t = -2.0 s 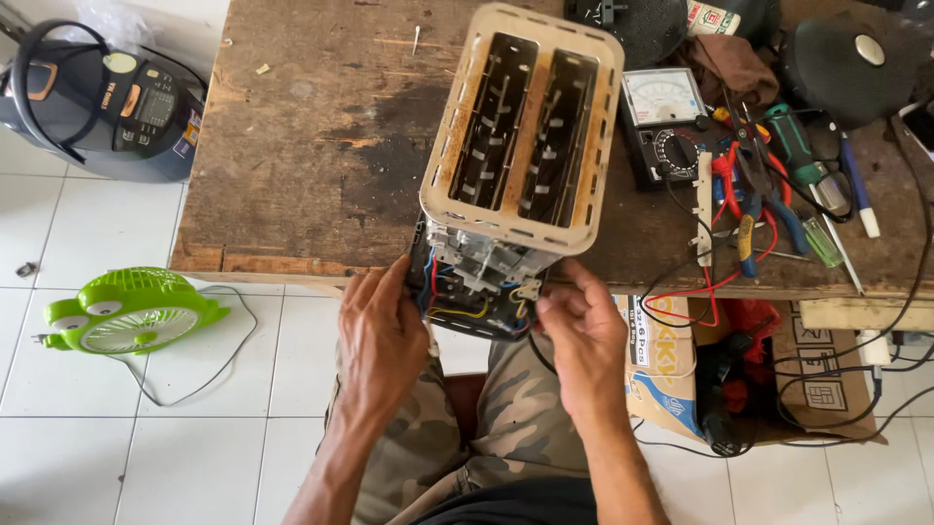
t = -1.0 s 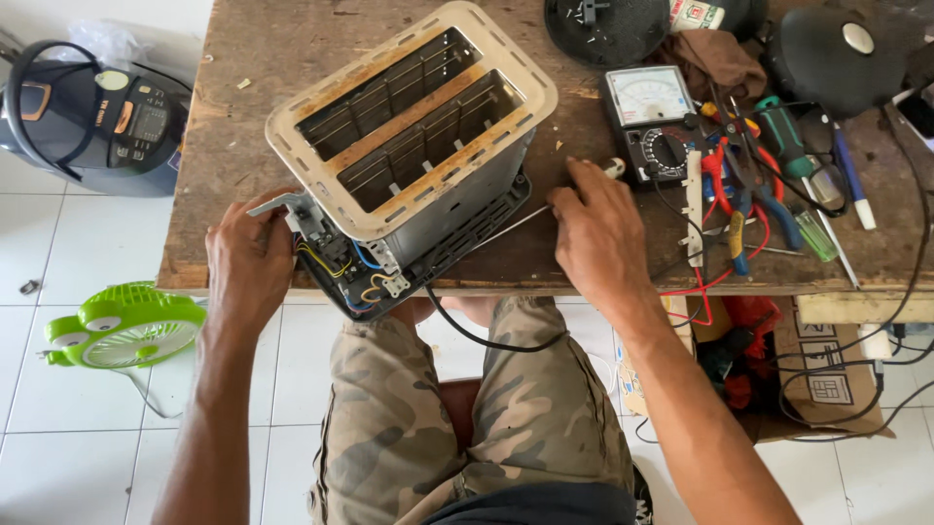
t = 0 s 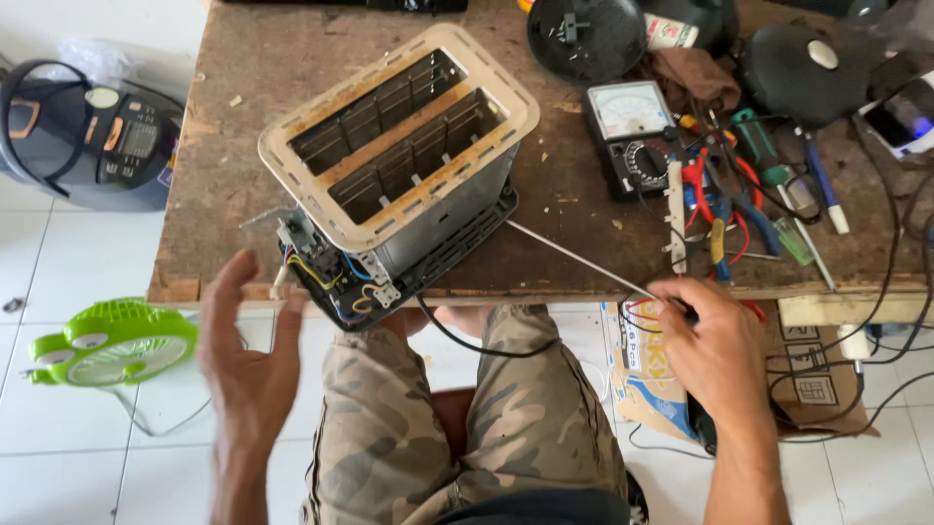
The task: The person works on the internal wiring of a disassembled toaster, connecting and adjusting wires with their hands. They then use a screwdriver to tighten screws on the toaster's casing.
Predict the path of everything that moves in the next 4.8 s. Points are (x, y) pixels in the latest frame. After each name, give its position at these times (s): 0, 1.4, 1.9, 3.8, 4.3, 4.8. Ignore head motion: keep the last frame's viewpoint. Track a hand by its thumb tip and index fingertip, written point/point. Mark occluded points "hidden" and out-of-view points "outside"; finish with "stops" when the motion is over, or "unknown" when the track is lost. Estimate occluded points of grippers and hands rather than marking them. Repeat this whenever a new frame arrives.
disassembled two-slot toaster: (397, 172) (376, 215) (390, 201) (385, 217) stops
long screwdriver with gray, white and orange handle: (613, 277) (553, 198) stops
left hand: (297, 298)/(249, 253) (349, 309)/(331, 264) (425, 281)/(439, 248) unknown
right hand: (660, 306)/(651, 291) (515, 247)/(528, 260) (520, 250)/(521, 248) (537, 243)/(528, 227) (568, 216)/(568, 199) (584, 142)/(580, 123)

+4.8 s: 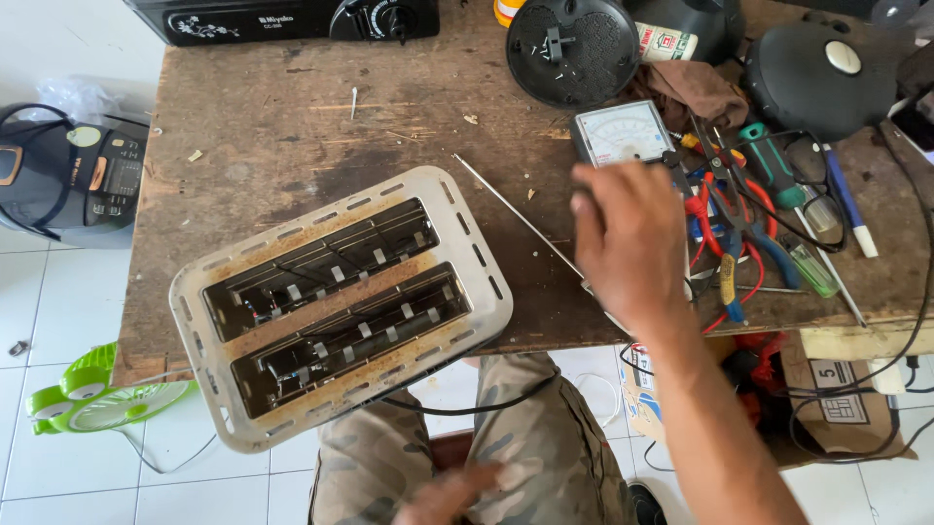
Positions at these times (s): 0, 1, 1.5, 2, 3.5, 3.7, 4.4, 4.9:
long screwdriver with gray, white and orange handle: (546, 242) (546, 242) (546, 242) (546, 242) (696, 161) (708, 188) (795, 314) (791, 267)
left hand: (488, 512)/(478, 448) (490, 468)/(486, 433) (488, 475)/(485, 436) (510, 390)/(543, 369) (516, 413)/(521, 392) (507, 393)/(507, 384) (514, 371)/(519, 366) (485, 356)/(521, 344)
right hand: (581, 194)/(576, 173) (546, 48)/(555, 46) (558, 50)/(562, 53) (550, 314)/(558, 322) (691, 170)/(682, 173) (660, 219)/(642, 218) (676, 363)/(646, 357) (663, 338)/(648, 324)

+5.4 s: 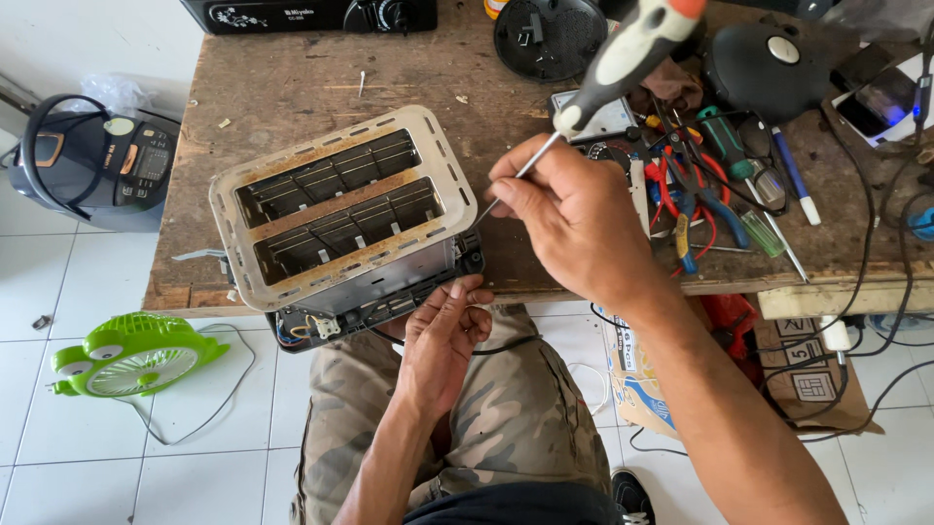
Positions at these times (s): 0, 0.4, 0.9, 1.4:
long screwdriver with gray, white and orange handle: (559, 134) (534, 147) stops
left hand: (459, 290)/(480, 282) (461, 290)/(481, 281) (462, 291)/(481, 280) (519, 213)/(509, 139)

